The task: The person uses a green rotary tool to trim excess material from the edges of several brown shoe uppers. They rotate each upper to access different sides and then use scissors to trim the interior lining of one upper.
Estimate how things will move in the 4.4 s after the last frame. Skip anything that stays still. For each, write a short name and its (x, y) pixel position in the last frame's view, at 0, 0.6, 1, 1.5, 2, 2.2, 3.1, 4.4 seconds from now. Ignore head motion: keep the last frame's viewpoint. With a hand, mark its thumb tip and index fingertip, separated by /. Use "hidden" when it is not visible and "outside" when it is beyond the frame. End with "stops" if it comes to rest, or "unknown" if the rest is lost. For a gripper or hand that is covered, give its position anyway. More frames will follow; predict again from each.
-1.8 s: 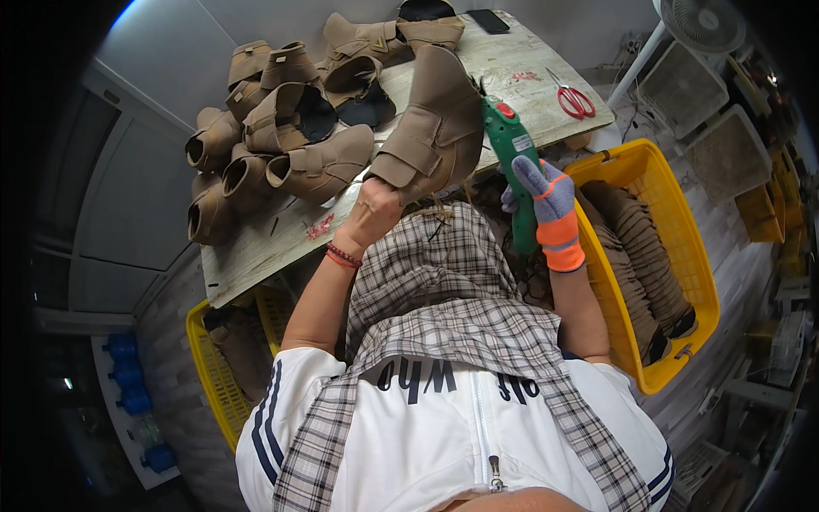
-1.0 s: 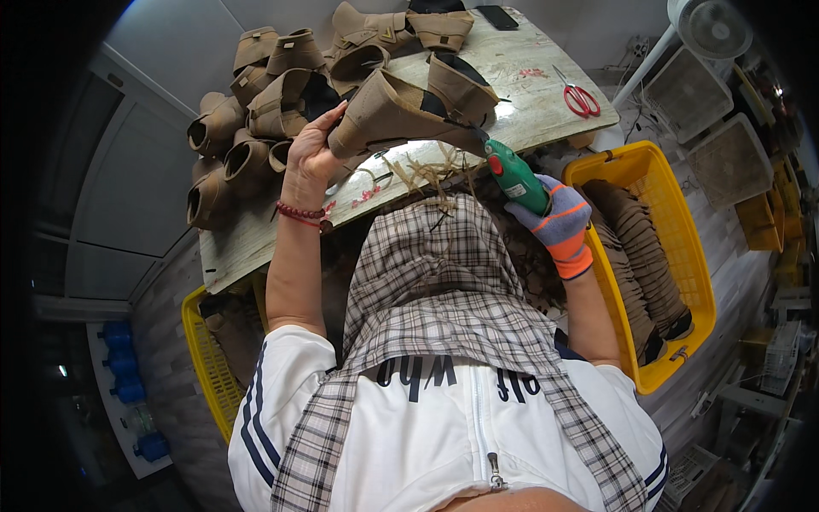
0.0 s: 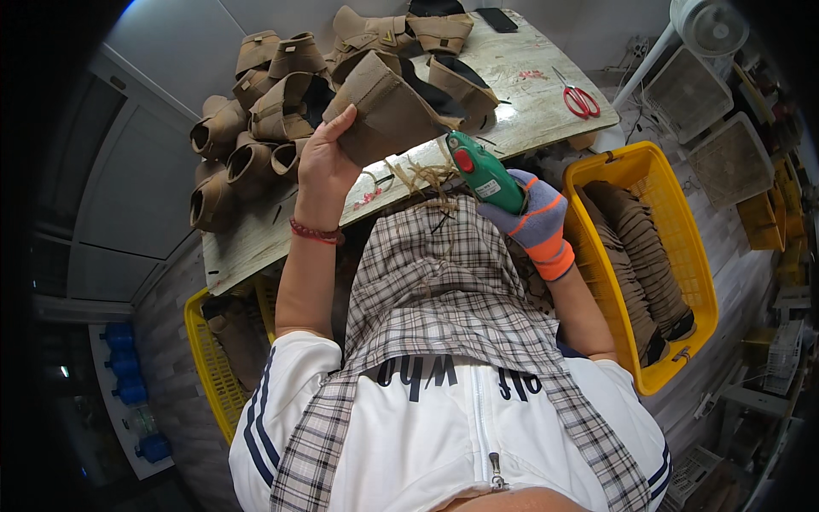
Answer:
green rotary cutting tool: (484, 174) (492, 151) (538, 164) (550, 174) (526, 173) (516, 182) (503, 184) (503, 142)
brown shoe upper: (381, 113) (372, 84) (323, 5) (354, 23) stops
brown shoe upper: (463, 92) (463, 92) (463, 92) (462, 87) (392, 100) (388, 110) (419, 115) (423, 87)
left hand: (348, 108)/(360, 91) (370, 112)/(361, 85) (352, 39)/(341, 45) (431, 88)/(435, 87) (342, 100)/(357, 95) (340, 107)/(354, 103) (365, 111)/(380, 106) (425, 163)/(420, 146)
right hand: (477, 207)/(503, 174) (487, 182)/(497, 168) (529, 188)/(539, 183) (544, 192)/(551, 192) (518, 200)/(546, 178) (512, 210)/(539, 183) (498, 213)/(523, 183) (501, 162)/(504, 167)

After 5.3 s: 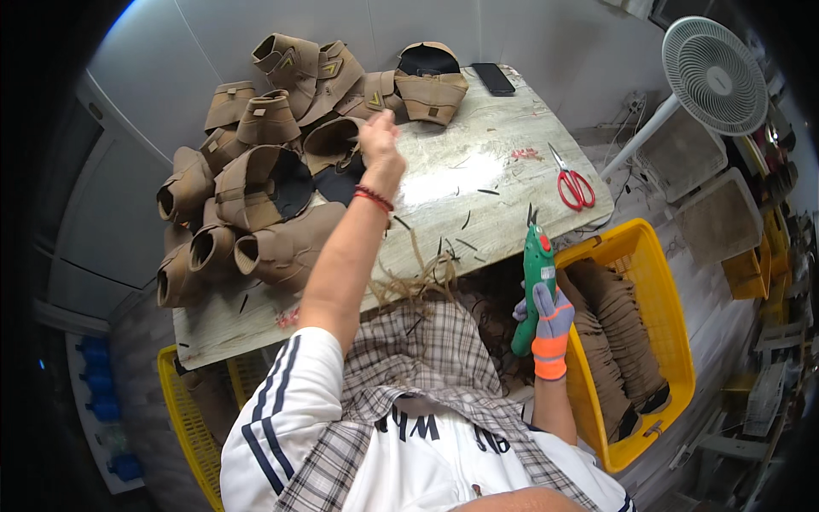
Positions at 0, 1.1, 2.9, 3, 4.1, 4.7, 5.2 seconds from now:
green rotary cutting tool: (537, 266) (538, 302) (542, 301) (539, 303) (499, 333) (475, 331) (487, 336)
brown shoe upper: (430, 90) (432, 194) (398, 201) (394, 202) (400, 256) (388, 251) (392, 258)
left hand: (389, 110)/(380, 111) (419, 212)/(420, 200) (346, 173)/(364, 167) (338, 175)/(355, 169) (333, 221)/(352, 219) (333, 236)/(363, 216) (326, 235)/(356, 220)
right hand: (538, 282)/(529, 284) (536, 319)/(530, 319) (529, 329)/(555, 316) (526, 331)/(556, 316) (493, 359)/(522, 332) (459, 370)/(492, 332) (477, 366)/(509, 337)

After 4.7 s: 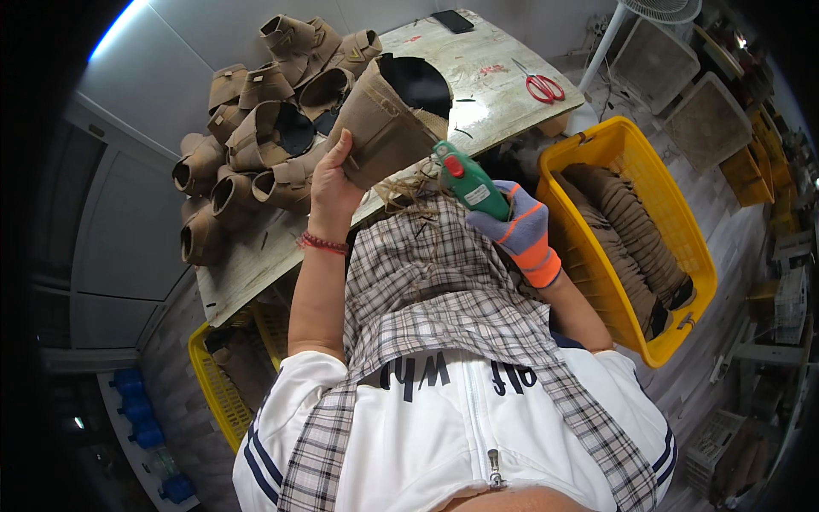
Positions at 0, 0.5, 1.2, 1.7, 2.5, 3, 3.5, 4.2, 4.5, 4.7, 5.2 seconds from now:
green rotary cutting tool: (471, 183) (485, 191) (472, 170) (485, 147) (536, 135) (483, 146) (498, 167) (494, 184) (483, 188) (475, 190) (464, 170)
brown shoe upper: (384, 125) (389, 134) (399, 123) (398, 111) (411, 72) (377, 98) (376, 126) (375, 130) (380, 133) (380, 130) (376, 117)
brown shoe upper: hidden hidden (421, 71) (435, 74) (441, 58) (436, 75) stops
left hand: (339, 132)/(361, 118) (333, 136)/(356, 123) (376, 154)/(380, 131) (415, 177)/(411, 166) (403, 118)/(389, 107) (358, 107)/(358, 90) (328, 115)/(346, 104) (333, 122)/(341, 117) (335, 118)/(347, 112) (335, 113)/(352, 107) (349, 121)/(357, 103)
right hand: (465, 219)/(487, 186) (482, 222)/(505, 190) (466, 200)/(482, 185) (482, 167)/(486, 170) (536, 142)/(533, 154) (478, 170)/(492, 165) (492, 197)/(515, 168) (494, 216)/(512, 180) (485, 220)/(502, 181) (478, 223)/(494, 183) (463, 203)/(473, 182)

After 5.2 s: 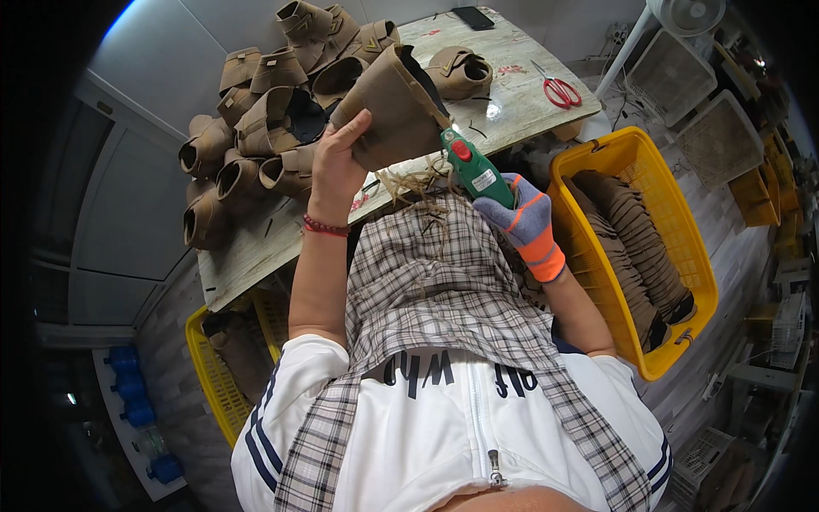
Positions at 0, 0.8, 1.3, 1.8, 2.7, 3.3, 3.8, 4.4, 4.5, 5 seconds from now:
green rotary cutting tool: (476, 170) (495, 153) (490, 150) (501, 145) (573, 192) (587, 168) (522, 92) stops
red-handled scissors: (557, 90) (557, 90) (557, 90) (557, 90) (557, 90) (557, 90) (557, 90) (560, 85) (565, 86) (590, 91)
brown shoe upper: (390, 110) (404, 102) (411, 94) (422, 101) (400, 180) (457, 176) (368, 225) (307, 232) (362, 253) (374, 285)
left hand: (362, 113)/(371, 94) (403, 134)/(404, 117) (427, 147)/(427, 137) (422, 179)/(415, 151) (376, 198)/(388, 180) (453, 200)/(443, 182) (351, 260)/(335, 248) (238, 255)/(253, 244) (286, 258)/(299, 252) (318, 288)/(334, 289)
right hand: (473, 204)/(485, 184) (488, 181)/(501, 171) (483, 178)/(496, 172) (502, 161)/(500, 168) (574, 202)/(567, 207) (593, 176)/(587, 185) (519, 95)/(537, 97) (562, 98)/(571, 94) (565, 96)/(571, 96) (604, 107)/(609, 105)

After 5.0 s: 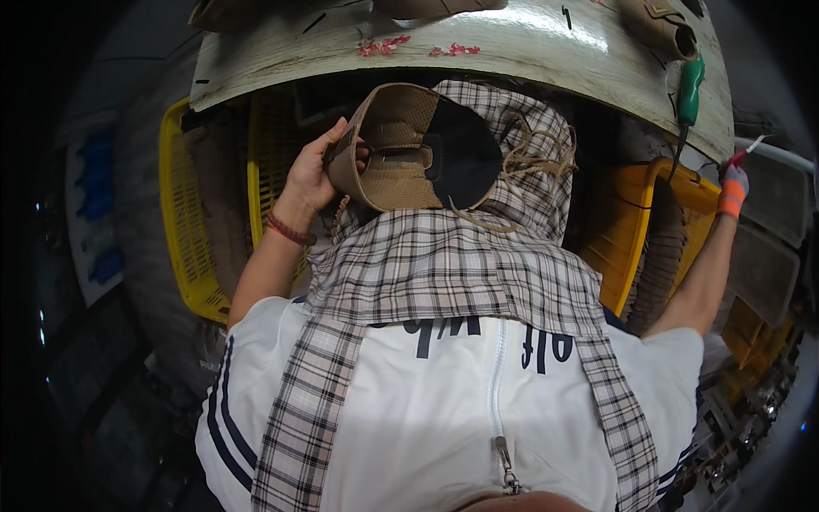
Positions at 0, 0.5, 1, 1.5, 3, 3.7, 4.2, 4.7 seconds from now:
red-handled scissors: (741, 155) (488, 144) (452, 144) (447, 135) (471, 169) (457, 136) (474, 150) (453, 177)
brown shoe upper: (409, 147) (413, 136) (409, 135) (401, 133) (399, 136) (401, 140) (400, 142) (397, 151)
left hand: (337, 119)/(358, 128) (359, 121)/(378, 114) (364, 117)/(383, 109) (362, 112)/(384, 104) (352, 160)/(364, 148) (358, 155)/(363, 134) (362, 166)/(363, 152) (363, 174)/(365, 160)
right hand: (729, 164)/(732, 166) (523, 162)/(539, 136) (492, 156)/(498, 136) (477, 147)/(484, 124) (494, 182)/(500, 162) (493, 146)/(498, 129) (502, 166)/(509, 149) (476, 192)/(484, 174)

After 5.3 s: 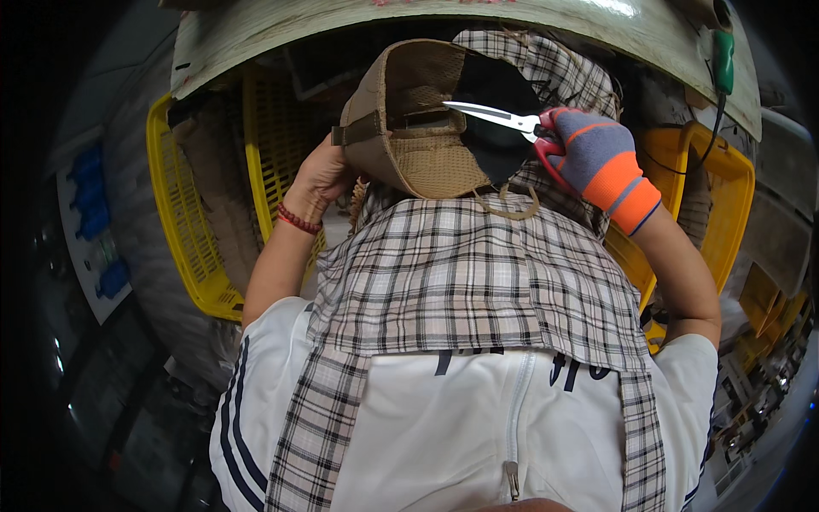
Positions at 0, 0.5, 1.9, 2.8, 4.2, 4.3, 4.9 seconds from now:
red-handled scissors: (530, 125) (463, 129) (515, 133) (501, 145) (485, 126) (479, 125) (465, 119)
left hand: (377, 151)/(381, 135) (373, 148)/(377, 135) (376, 149)/(381, 133) (377, 154)/(380, 131) (348, 110)/(362, 98) (346, 109)/(363, 98) (340, 104)/(363, 94)
right hand: (538, 146)/(543, 127) (483, 143)/(483, 120) (535, 149)/(541, 131) (504, 184)/(535, 145) (469, 127)/(528, 171) (463, 126)/(526, 170) (462, 144)/(494, 154)

